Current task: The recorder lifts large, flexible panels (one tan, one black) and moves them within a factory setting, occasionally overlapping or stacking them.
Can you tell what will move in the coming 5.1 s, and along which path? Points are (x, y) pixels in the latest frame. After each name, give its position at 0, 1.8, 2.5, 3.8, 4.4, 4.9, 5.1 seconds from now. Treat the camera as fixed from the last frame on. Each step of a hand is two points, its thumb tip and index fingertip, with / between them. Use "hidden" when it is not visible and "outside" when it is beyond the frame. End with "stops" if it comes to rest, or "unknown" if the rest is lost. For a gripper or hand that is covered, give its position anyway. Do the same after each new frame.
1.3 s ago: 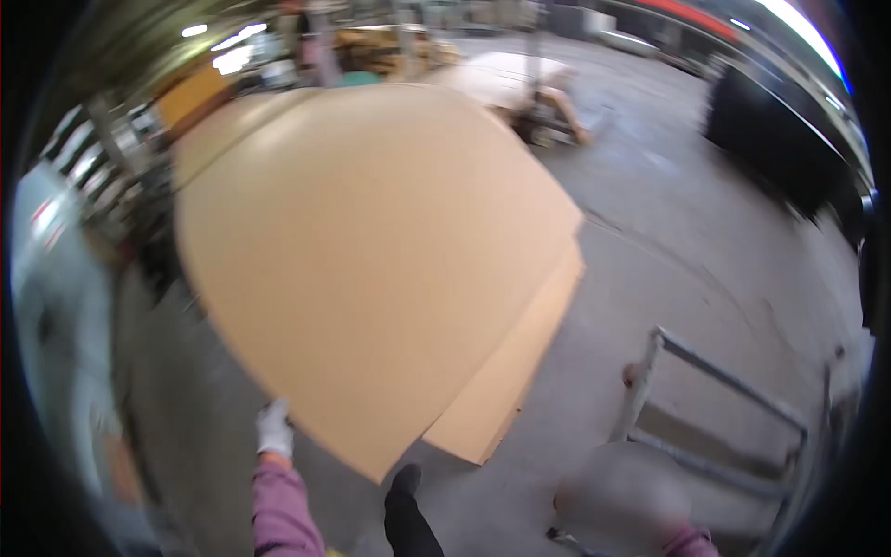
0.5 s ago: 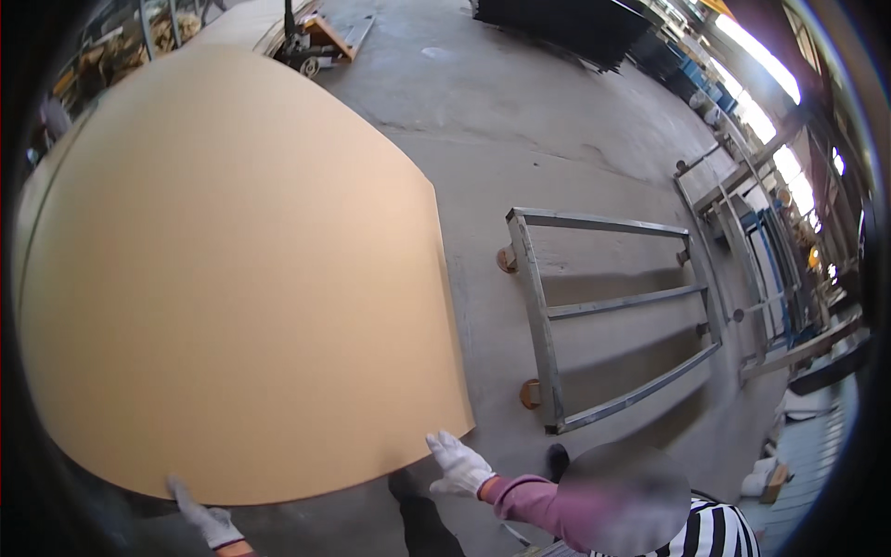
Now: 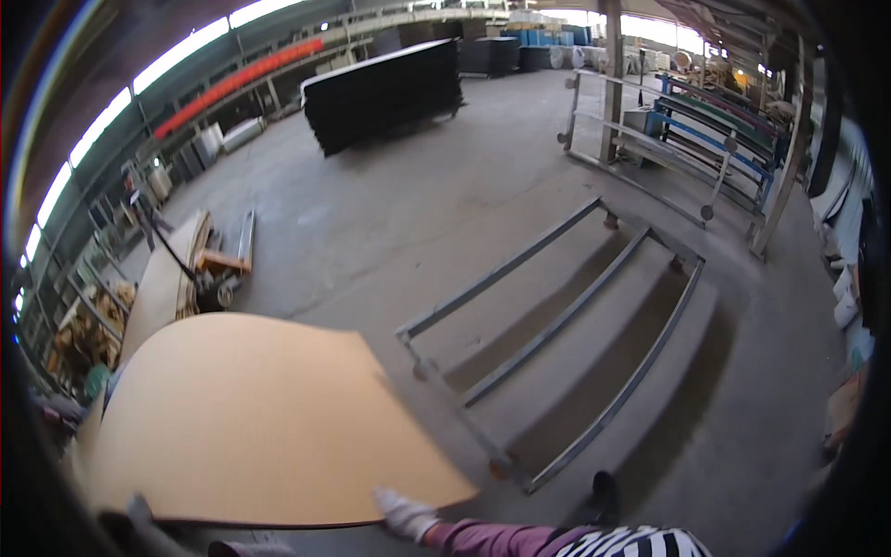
pair of tan and black flexible panels: (258, 425) (526, 368) stops
tan and black flexible panel: hidden (245, 500) (291, 503) (576, 314) (537, 351) (512, 337) (503, 341)
left hand: (143, 508)/(138, 490) (468, 512)/(461, 517) outside (541, 364)/(532, 334) (407, 487)/(398, 487) (464, 430)/(452, 437) (457, 427)/(443, 436)
right hand: (376, 512)/(371, 492) (646, 411)/(648, 415) (663, 539)/(666, 540) (596, 409)/(585, 417) (612, 454)/(607, 457) (612, 406)/(613, 408) (606, 402)/(605, 405)

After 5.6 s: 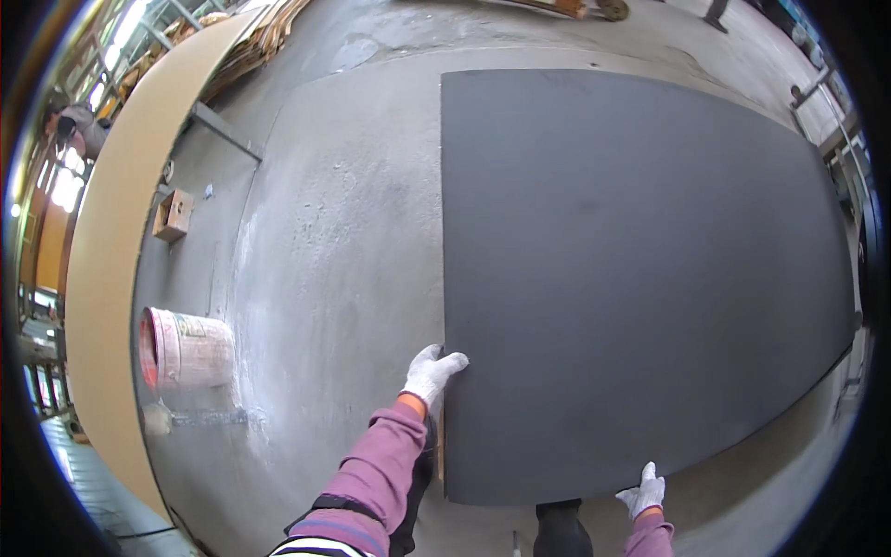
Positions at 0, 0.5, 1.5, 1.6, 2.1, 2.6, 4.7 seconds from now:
tan and black flexible panel: (640, 272) (653, 289) (653, 289) (653, 289) (653, 289) hidden hidden
tan and black flexible panel: (111, 251) (123, 319) hidden (841, 349) (708, 432) (648, 267) hidden
left hand: (465, 360)/(453, 354) (154, 467)/(167, 451) unknown
right hand: (654, 462)/(647, 473) (690, 464)/(687, 474) outside outside outside (650, 449)/(645, 445) outside

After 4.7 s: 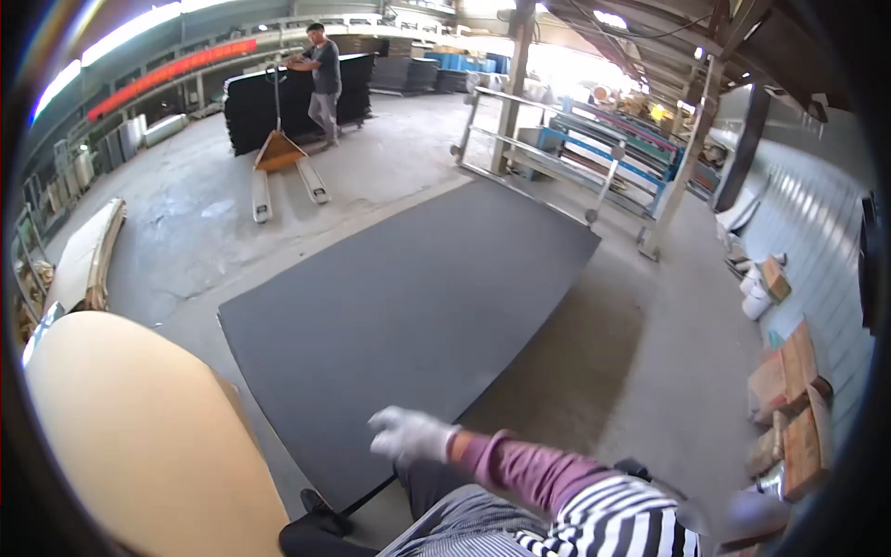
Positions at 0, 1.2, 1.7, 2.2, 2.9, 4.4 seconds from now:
tan and black flexible panel: hidden (401, 311) (368, 318) (349, 336) (323, 347) hidden
right hand: (375, 449)/(371, 426) (451, 393)/(448, 397) (450, 396)/(451, 400) (540, 496)/(540, 496) (434, 420)/(434, 415) (286, 444)/(288, 449)

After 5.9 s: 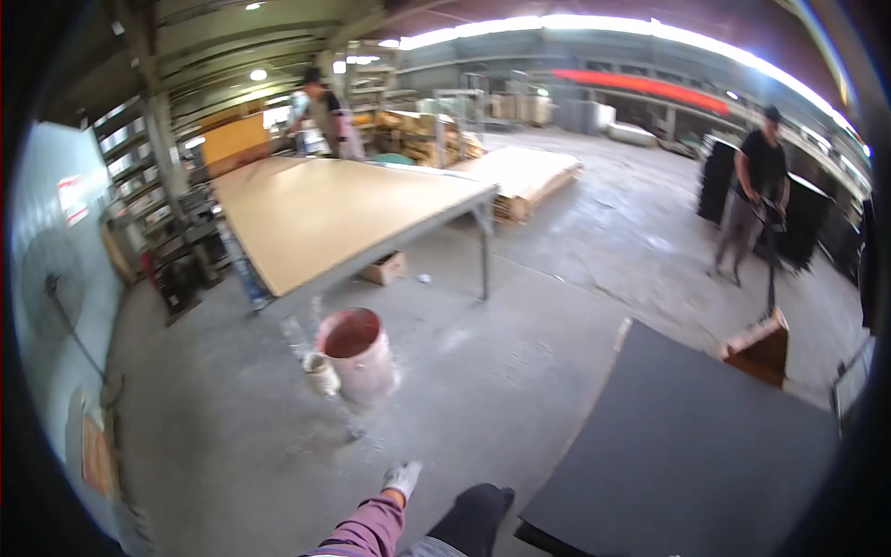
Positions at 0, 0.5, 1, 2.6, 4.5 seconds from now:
tan and black flexible panel: (334, 209) (334, 209) (369, 277) (807, 459) (703, 452)
left hand: (411, 465)/(403, 474) (307, 438)/(309, 426) (321, 376)/(328, 383) (519, 420)/(513, 411) (288, 329)/(295, 333)
right hand: outside (653, 510)/(652, 519) (644, 540)/(642, 548) (643, 543)/(632, 541) (677, 529)/(672, 534)

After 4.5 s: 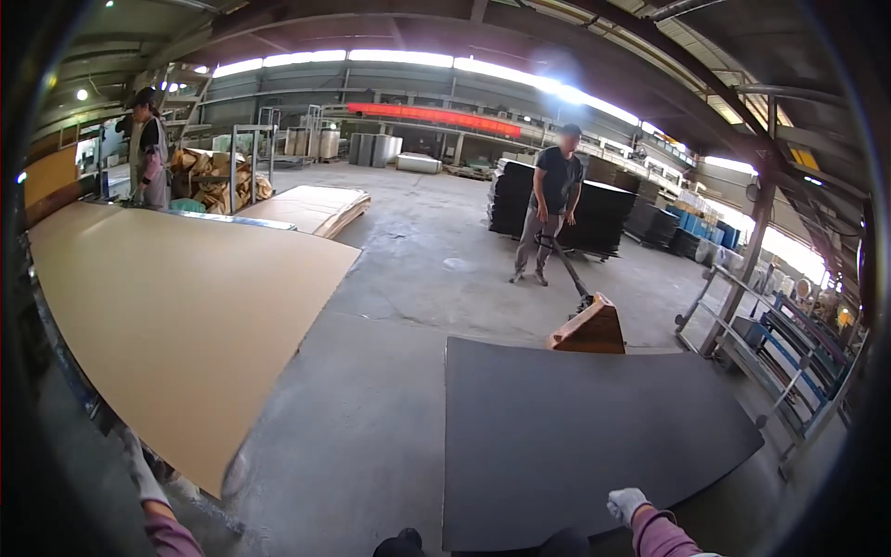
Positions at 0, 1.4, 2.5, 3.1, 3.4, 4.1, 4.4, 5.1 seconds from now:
tan and black flexible panel: (188, 313) (449, 376) (588, 451) (588, 435) (605, 436) (588, 434) stops
tan and black flexible panel: hidden hidden (248, 321) (248, 321) (248, 321) (227, 337) (249, 353) (241, 341)
left hand: (133, 435)/(140, 436) (444, 296)/(440, 273) (351, 519)/(340, 512) (427, 510)/(405, 509) outside (132, 435)/(141, 439) (205, 514)/(211, 517) (150, 473)/(158, 471)
right hand: (613, 497)/(612, 502) (580, 522)/(579, 508) (583, 538)/(571, 543) (605, 522)/(606, 524) (597, 530)/(594, 537) (590, 525)/(592, 530) (586, 535)/(587, 544) (561, 515)/(562, 524)

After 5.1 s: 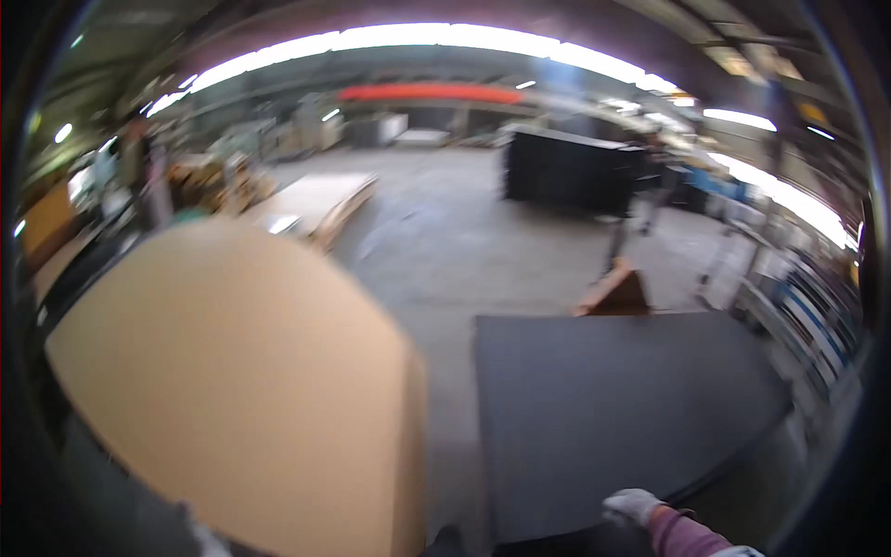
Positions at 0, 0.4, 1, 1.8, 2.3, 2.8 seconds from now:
tan and black flexible panel: (251, 383) (420, 383) (764, 356) (644, 418) (626, 405) (612, 415)
left hand: (189, 515)/(196, 510) (261, 324)/(257, 278) (490, 552)/(456, 519) (475, 529)/(470, 531) (511, 527)/(500, 534) (289, 529)/(292, 526)
right hand: (606, 504)/(607, 513) (629, 506)/(624, 507) (610, 532)/(585, 541) (638, 509)/(633, 510) (622, 500)/(618, 501) (679, 481)/(675, 489)

